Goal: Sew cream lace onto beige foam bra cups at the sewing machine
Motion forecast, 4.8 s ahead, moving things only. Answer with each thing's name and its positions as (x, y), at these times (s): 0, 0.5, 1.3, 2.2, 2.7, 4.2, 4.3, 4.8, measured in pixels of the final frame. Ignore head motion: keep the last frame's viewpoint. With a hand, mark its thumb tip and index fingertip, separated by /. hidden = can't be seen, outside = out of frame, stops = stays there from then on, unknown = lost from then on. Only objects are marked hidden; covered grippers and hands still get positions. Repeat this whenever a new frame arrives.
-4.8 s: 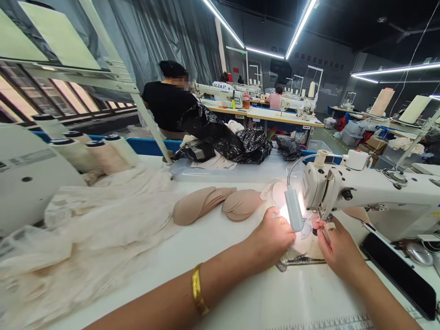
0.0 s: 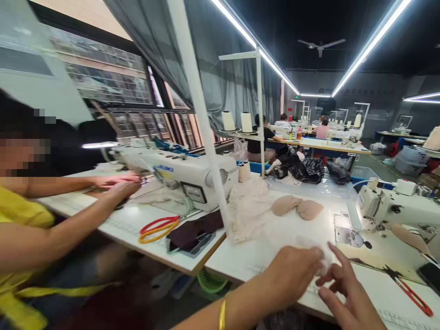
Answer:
cream lace piece: (318, 260) (298, 272) (319, 253) (335, 291) (325, 277) (321, 264) (321, 264) (324, 277)
beige foam bra cup: hidden hidden hidden hidden hidden (309, 207) (309, 206) (327, 255)
red thread snips: (408, 291) (400, 276) (398, 270) (406, 268) stops
left hand: (325, 269)/(318, 265) (321, 256)/(323, 238) (290, 212)/(293, 202) (340, 259)/(336, 262) (334, 245)/(326, 248) (303, 202)/(304, 204) (301, 199)/(302, 204) (321, 237)/(319, 242)
right hand: (318, 286)/(315, 260) (393, 276)/(388, 276) (390, 278)/(387, 270) (337, 273)/(336, 252) (339, 261)/(339, 257) (339, 246)/(344, 244) (338, 246)/(343, 242) (357, 244)/(351, 242)

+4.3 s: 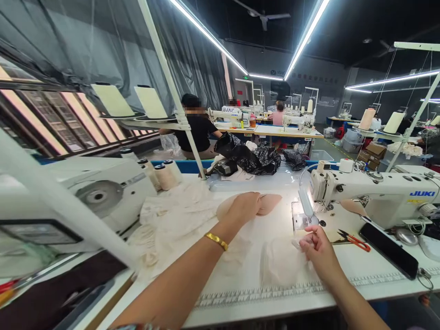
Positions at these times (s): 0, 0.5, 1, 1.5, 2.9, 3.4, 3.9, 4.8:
cream lace piece: (284, 262) (287, 275) (286, 270) (302, 240) (302, 241) (302, 238) (303, 237) (304, 274)
beige foam bra cup: (268, 204) (288, 253) (286, 264) (302, 238) (302, 236) (302, 232) (303, 232) (308, 273)
left hand: (258, 198)/(259, 203) (280, 236)/(278, 242) (298, 246)/(297, 239) (290, 246)/(294, 250) unknown
right hand: (299, 239)/(304, 232) (316, 232)/(311, 229) (310, 247)/(304, 230) (310, 237)/(308, 248) (317, 236)/(307, 236) (318, 235)/(309, 236) (318, 232)/(309, 233) (321, 248)/(310, 236)

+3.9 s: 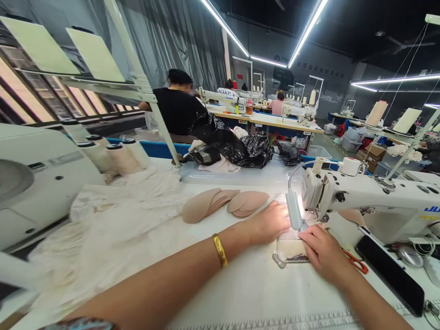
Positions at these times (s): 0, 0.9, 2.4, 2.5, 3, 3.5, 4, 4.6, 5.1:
cream lace piece: (290, 246) (284, 308) (299, 285) (300, 285) (304, 281) (304, 280) (303, 263) (301, 256) (301, 246)
beige foam bra cup: (290, 240) (289, 308) (296, 261) (297, 260) (298, 255) (298, 254) (298, 245) (299, 243) (298, 239)
right hand: (308, 243)/(297, 242) (311, 270)/(298, 248) (308, 244)/(298, 253) (310, 244)/(297, 249) (313, 242)/(298, 243) (314, 244)/(300, 245) (316, 243)/(301, 243) (320, 245)/(305, 245) (323, 235)/(311, 230)

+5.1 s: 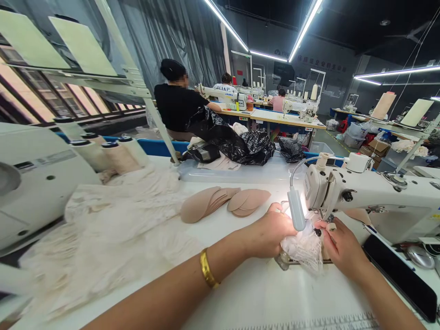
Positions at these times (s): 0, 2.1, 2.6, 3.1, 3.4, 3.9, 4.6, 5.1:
cream lace piece: (304, 246) (297, 229) (297, 230) (295, 229) (295, 230) (278, 218) (282, 209) (279, 213)
beige foam bra cup: (301, 238) (298, 231) (298, 231) (297, 233) (298, 235) (289, 225) (286, 208) (289, 212)
cream lace piece: (183, 246) (183, 246) (183, 246) (183, 246) (183, 246) (183, 246) (183, 246) (171, 273)
left hand: (286, 245)/(291, 245) (283, 232)/(286, 240) (282, 235)/(289, 243) (282, 234)/(290, 240) (283, 240)/(283, 247) (287, 251)/(287, 257) (289, 250)/(291, 249) (197, 271)/(214, 247)
right hand: (327, 234)/(315, 229) (319, 234)/(314, 232) (319, 234)/(315, 232) (320, 235)/(314, 230) (318, 238)/(312, 234) (313, 247)/(307, 254) (316, 239)/(307, 236) (312, 250)/(306, 249)

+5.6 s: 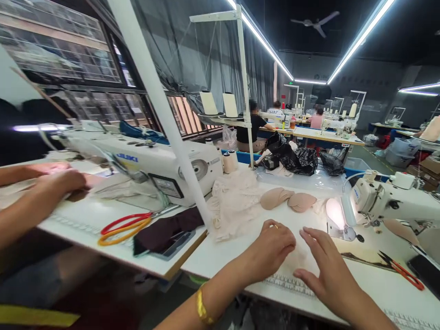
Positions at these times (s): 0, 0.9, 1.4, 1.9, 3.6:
cream lace piece: (292, 261) (322, 273) (322, 268) (318, 264) (328, 240)
beige foam bra cup: hidden hidden hidden (278, 195) (318, 236)
left hand: (290, 243)/(292, 250) (320, 238)/(306, 250) (314, 236)/(311, 249) (285, 201)/(282, 199) unknown
right hand: (301, 260)/(297, 238) (336, 250)/(335, 248) (337, 244)/(333, 252) (335, 238)/(333, 247) (335, 249)/(331, 250)

